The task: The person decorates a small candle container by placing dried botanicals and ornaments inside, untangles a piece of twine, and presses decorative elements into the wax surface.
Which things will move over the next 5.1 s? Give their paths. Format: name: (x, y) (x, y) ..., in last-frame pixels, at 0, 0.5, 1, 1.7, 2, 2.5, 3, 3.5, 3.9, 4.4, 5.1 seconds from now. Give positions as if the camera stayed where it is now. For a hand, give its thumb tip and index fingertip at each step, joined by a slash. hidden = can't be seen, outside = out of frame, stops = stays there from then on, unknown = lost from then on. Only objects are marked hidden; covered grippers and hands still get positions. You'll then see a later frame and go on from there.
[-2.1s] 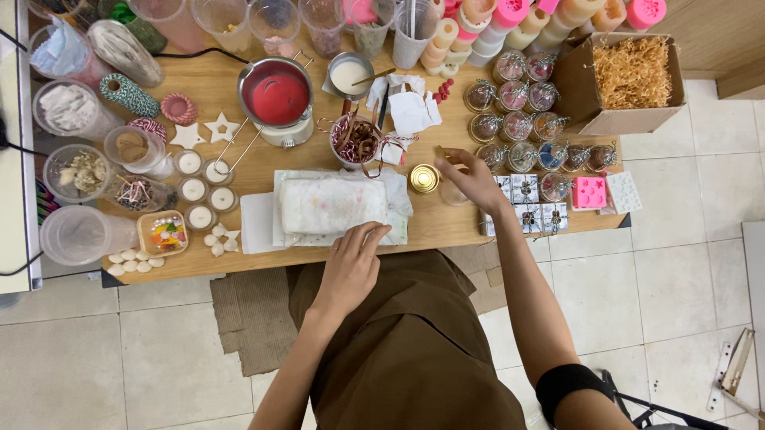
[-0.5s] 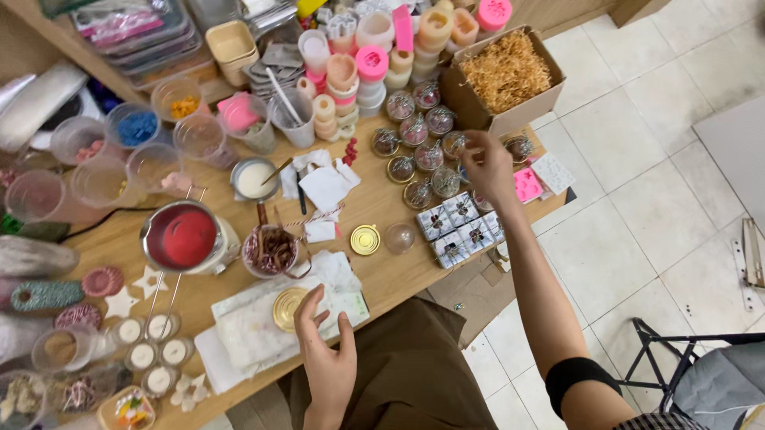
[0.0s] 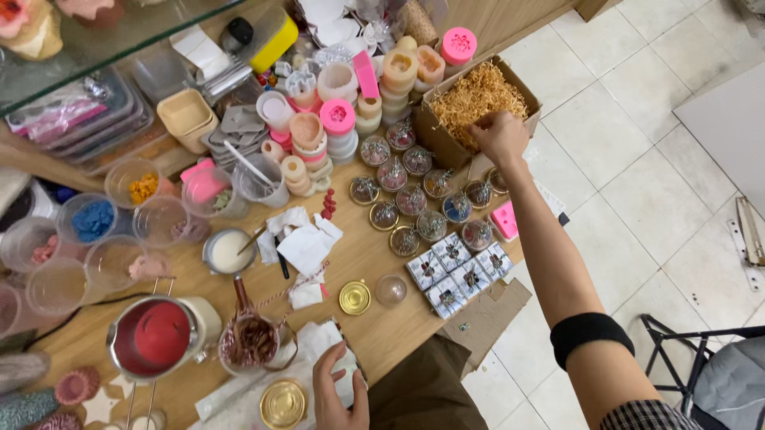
clump of tan shredded paper: hidden (481, 91) (512, 74) (346, 400) outside hidden hidden hidden hidden outside outside
left hand: (357, 376)/(338, 348) (402, 315)/(388, 283) (418, 303)/(400, 274) (307, 349)/(351, 299) (327, 396)/(331, 350) outside outside outside outside/(322, 421) outside/(287, 429) outside
right hand: (472, 130)/(482, 126) (463, 98)/(481, 72) (526, 75)/(517, 68) (364, 388)/(345, 377) outside outside outside outside outside outside outside

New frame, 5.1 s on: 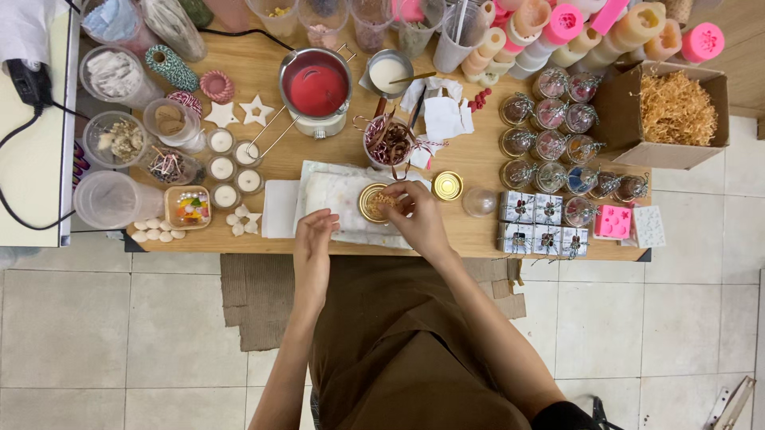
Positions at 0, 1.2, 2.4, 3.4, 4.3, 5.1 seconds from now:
left hand: (326, 221)/(330, 212) (367, 230)/(373, 215) (356, 219)/(355, 200) (369, 215)/(360, 180) (376, 225)/(371, 213) (370, 227)/(373, 212)

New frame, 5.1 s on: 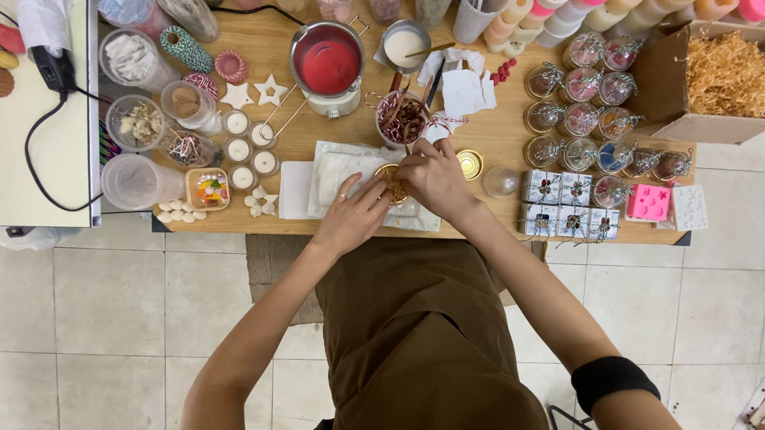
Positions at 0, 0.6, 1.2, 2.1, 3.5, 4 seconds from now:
gold metal lid base: (391, 183) (390, 183) (384, 166) stops
clump of tan shredded paper: (392, 184) (391, 182) (384, 194) (382, 163) stops
left hand: (382, 211)/(386, 196) (387, 216)/(385, 196) (384, 227)/(381, 176) (374, 231)/(373, 194) (385, 229)/(387, 183) (239, 172)/(194, 154)
right hand: (405, 188)/(400, 177) (402, 198)/(401, 188) (381, 226)/(390, 180) (394, 213)/(415, 166) (400, 207)/(406, 169) (333, 212)/(326, 172)

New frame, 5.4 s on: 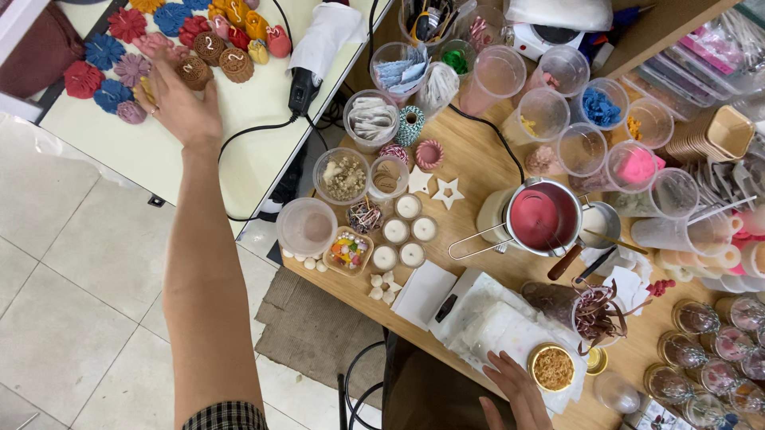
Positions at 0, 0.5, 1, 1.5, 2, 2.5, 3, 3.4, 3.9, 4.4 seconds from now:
brown mooncake-shaped candle: (192, 73) (189, 75) (245, 120) (420, 283) (556, 412) (552, 410) (552, 408) (557, 421) (551, 399) (551, 399)
left hand: (214, 85)/(161, 47) (209, 86)/(152, 57) (269, 136)/(195, 113) (429, 301)/(384, 261) (550, 429)/(546, 385) (547, 426)/(556, 380) (544, 423)/(559, 379) outside/(563, 388) (435, 270)/(429, 254) (379, 186)/(387, 179)
right hand: (482, 394)/(490, 368) (481, 392)/(491, 368) (483, 407)/(493, 380) outside/(502, 424) outside outside outside outside outside outside

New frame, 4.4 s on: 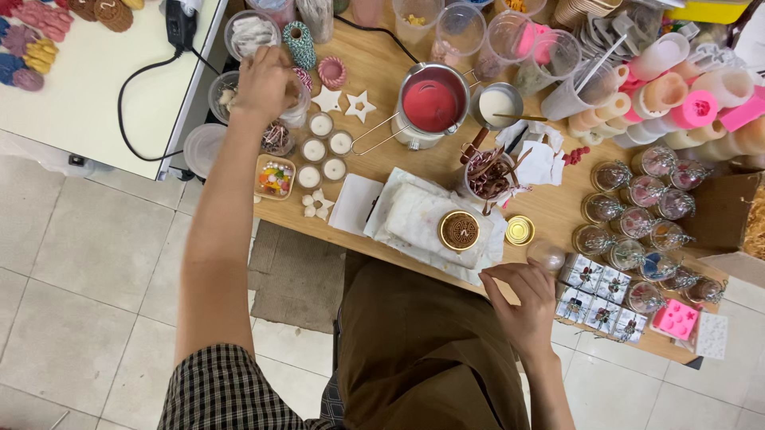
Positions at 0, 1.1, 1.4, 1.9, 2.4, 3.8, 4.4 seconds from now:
clear cup of dried flowers: (226, 96) (246, 99) (240, 91) (245, 94) (245, 94) (237, 99) (244, 94)
black power cord: (119, 105) (119, 105) (119, 105) (131, 123) (126, 122) (104, 107) (104, 107)
left hand: (290, 105)/(294, 95) (268, 124)/(213, 65) (262, 113)/(207, 65) (194, 76)/(167, 57) (178, 178)/(169, 164) (252, 124)/(208, 73) (271, 120)/(227, 69)

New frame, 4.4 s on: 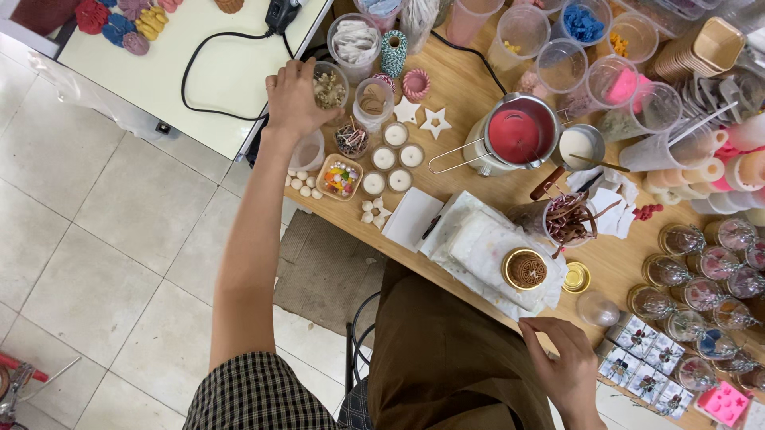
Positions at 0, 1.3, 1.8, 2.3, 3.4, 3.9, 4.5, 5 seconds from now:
small brown tag with twine: hidden hidden hidden hidden hidden (420, 141) (508, 322) (521, 302)
left hand: (338, 115)/(309, 60) (392, 116)/(380, 87) (383, 103)/(368, 67) (360, 113)/(357, 99) (347, 100)/(351, 93) (411, 154)/(409, 148) (496, 329)/(494, 325) (490, 318)/(508, 292)
right hand: (526, 327)/(530, 320) (521, 332)/(524, 324) (528, 333)/(530, 324) (526, 330)/(529, 324) (521, 327)/(525, 323) (530, 327)/(531, 315) (520, 333)/(519, 326) (525, 307)/(530, 304)

